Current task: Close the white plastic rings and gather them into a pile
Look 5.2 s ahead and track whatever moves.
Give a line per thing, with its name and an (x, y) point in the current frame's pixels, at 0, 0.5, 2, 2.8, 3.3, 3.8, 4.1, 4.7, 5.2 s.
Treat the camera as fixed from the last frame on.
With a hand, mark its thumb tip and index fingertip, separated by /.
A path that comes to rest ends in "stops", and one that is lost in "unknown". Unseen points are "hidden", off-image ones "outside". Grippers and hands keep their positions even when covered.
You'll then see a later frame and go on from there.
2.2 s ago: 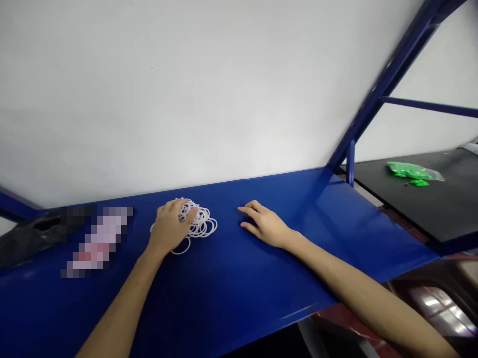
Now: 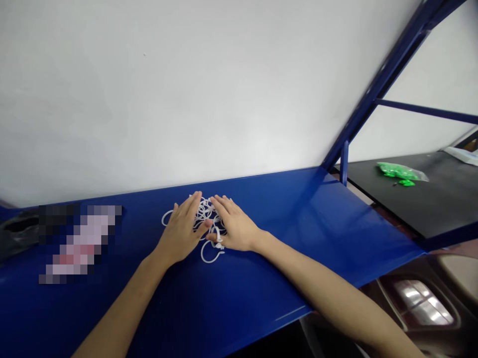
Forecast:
bunch of white plastic rings: (203, 219) (201, 216) (197, 211) (192, 209) stops
white plastic ring: hidden hidden hidden hidden (216, 208) (209, 218) (208, 223) (262, 204) (263, 206)
white plastic ring: hidden hidden hidden hidden hidden hidden hidden (226, 214) (229, 223)
left hand: (211, 221)/(202, 194) (210, 220)/(194, 198) (203, 220)/(194, 204) (211, 221)/(214, 213) (209, 211)/(209, 207) (209, 213)/(212, 208) (207, 217)/(213, 214) (219, 226)/(221, 222) (228, 232)/(230, 233)
right hand: (208, 238)/(211, 199) (213, 237)/(221, 200) (225, 207)/(224, 193) (231, 206)/(233, 204) (224, 215)/(218, 201) (218, 220)/(211, 218) (217, 226)/(207, 224) (261, 198)/(259, 190) (238, 224)/(226, 217)

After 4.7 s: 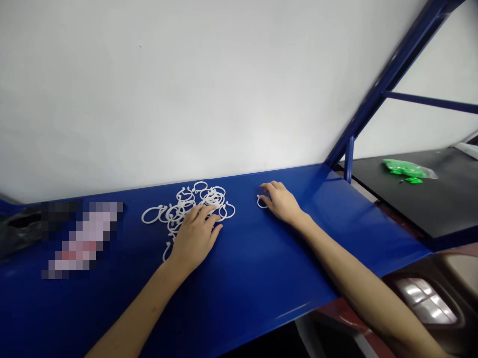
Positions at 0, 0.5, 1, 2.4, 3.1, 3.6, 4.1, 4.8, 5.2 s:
white plastic ring: (227, 211) (230, 220) (230, 218) (265, 199) (264, 201) (264, 201) (264, 201) hidden hidden
white plastic ring: hidden hidden hidden (234, 217) (233, 221) (230, 227) (232, 227) (262, 200) (262, 200)
left hand: (220, 223)/(222, 219) (229, 229)/(231, 231) (220, 219)/(223, 214) (232, 236)/(236, 223) (229, 233)/(238, 233) (224, 221)/(223, 223) (225, 226)/(226, 227) (213, 219)/(216, 213) (214, 217)/(215, 207)
right hand: (263, 195)/(261, 187) (239, 221)/(227, 214) (235, 226)/(236, 218) (266, 194)/(265, 192) (237, 217)/(236, 211) (235, 227)/(234, 227) (238, 227)/(230, 228) (264, 192)/(263, 189) (240, 215)/(237, 209)

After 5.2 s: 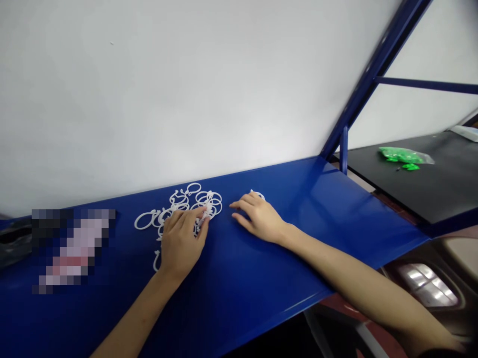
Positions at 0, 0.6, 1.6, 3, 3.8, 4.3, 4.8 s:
white plastic ring: (203, 216) (224, 220) (229, 221) (228, 219) (237, 214) (247, 202) (242, 202)
white plastic ring: hidden hidden hidden hidden hidden (211, 219) (220, 222)
left hand: (206, 218)/(207, 208) (216, 226)/(221, 218) (219, 226)/(216, 214) (218, 224)/(214, 215) (220, 229)/(223, 224) (215, 226)/(213, 228) (218, 224)/(215, 214)
right hand: (233, 215)/(231, 208) (229, 224)/(224, 221) (231, 219)/(226, 216) (233, 214)/(226, 211) (239, 208)/(234, 208) (251, 193)/(247, 190) (228, 225)/(226, 219)

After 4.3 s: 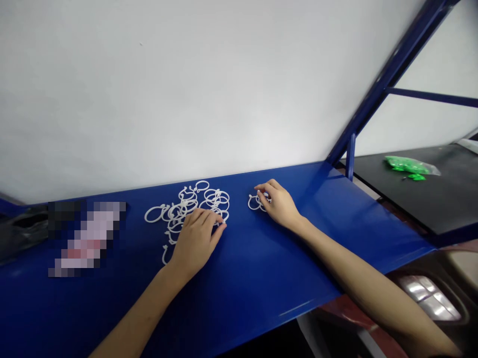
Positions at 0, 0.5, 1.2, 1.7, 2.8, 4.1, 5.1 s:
white plastic ring: (220, 216) (230, 219) (240, 226) (233, 228) (250, 202) stops
white plastic ring: hidden hidden hidden hidden (229, 216) (233, 234) (257, 203)
white plastic ring: hidden hidden hidden hidden hidden (222, 206) (230, 221)
left hand: (224, 224)/(222, 225) (228, 221)/(224, 212) (222, 223)/(224, 218) (227, 222)/(227, 230) (227, 226)/(231, 226) (226, 230)/(229, 236) (221, 225)/(227, 226)
right hand: (259, 193)/(255, 190) (237, 222)/(235, 217) (239, 219)/(237, 223) (236, 226)/(234, 228) (253, 196)/(250, 191) (238, 232)/(232, 239) (242, 211)/(240, 204)

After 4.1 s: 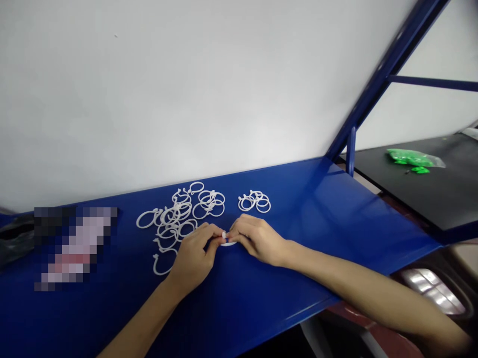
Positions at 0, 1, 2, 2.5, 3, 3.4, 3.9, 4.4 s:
white plastic ring: (228, 239) (253, 205) (254, 208) (254, 208) hidden hidden hidden hidden
white plastic ring: (217, 209) (225, 224) (229, 233) (227, 235) (254, 201) hidden hidden hidden
white plastic ring: hidden hidden hidden (200, 210) (204, 211) (218, 217) (224, 227) (222, 234)
left hand: (221, 234)/(224, 240) (216, 228)/(222, 230) (223, 227)/(226, 225) (222, 230)/(229, 223) (218, 224)/(215, 210) (218, 224)/(225, 212) (216, 222)/(216, 218) (215, 230)/(222, 228)
right hand: (233, 236)/(227, 244) (237, 214)/(235, 206) (233, 228)/(231, 228) (232, 235)/(226, 235) (254, 191)/(252, 190) (247, 197)/(244, 195) (233, 228)/(222, 218) (230, 239)/(218, 225)

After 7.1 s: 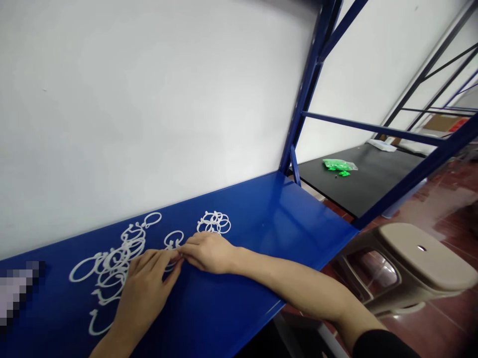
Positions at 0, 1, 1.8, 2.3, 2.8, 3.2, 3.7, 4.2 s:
white plastic ring: (173, 259) (185, 255) (176, 257) (188, 249) (213, 222) hidden hidden hidden
left hand: (180, 261)/(179, 261) (183, 257)/(181, 255) (175, 254)/(179, 246) (188, 257)/(191, 244) (187, 259)/(190, 259) (187, 256)/(190, 254) (176, 250)/(177, 248) (180, 257)/(182, 261)
right hand: (184, 258)/(178, 254) (185, 245)/(186, 239) (182, 256)/(178, 259) (194, 240)/(188, 242) (213, 214)/(210, 210) (191, 239)/(189, 238) (187, 248)/(183, 247) (190, 252)/(183, 257)

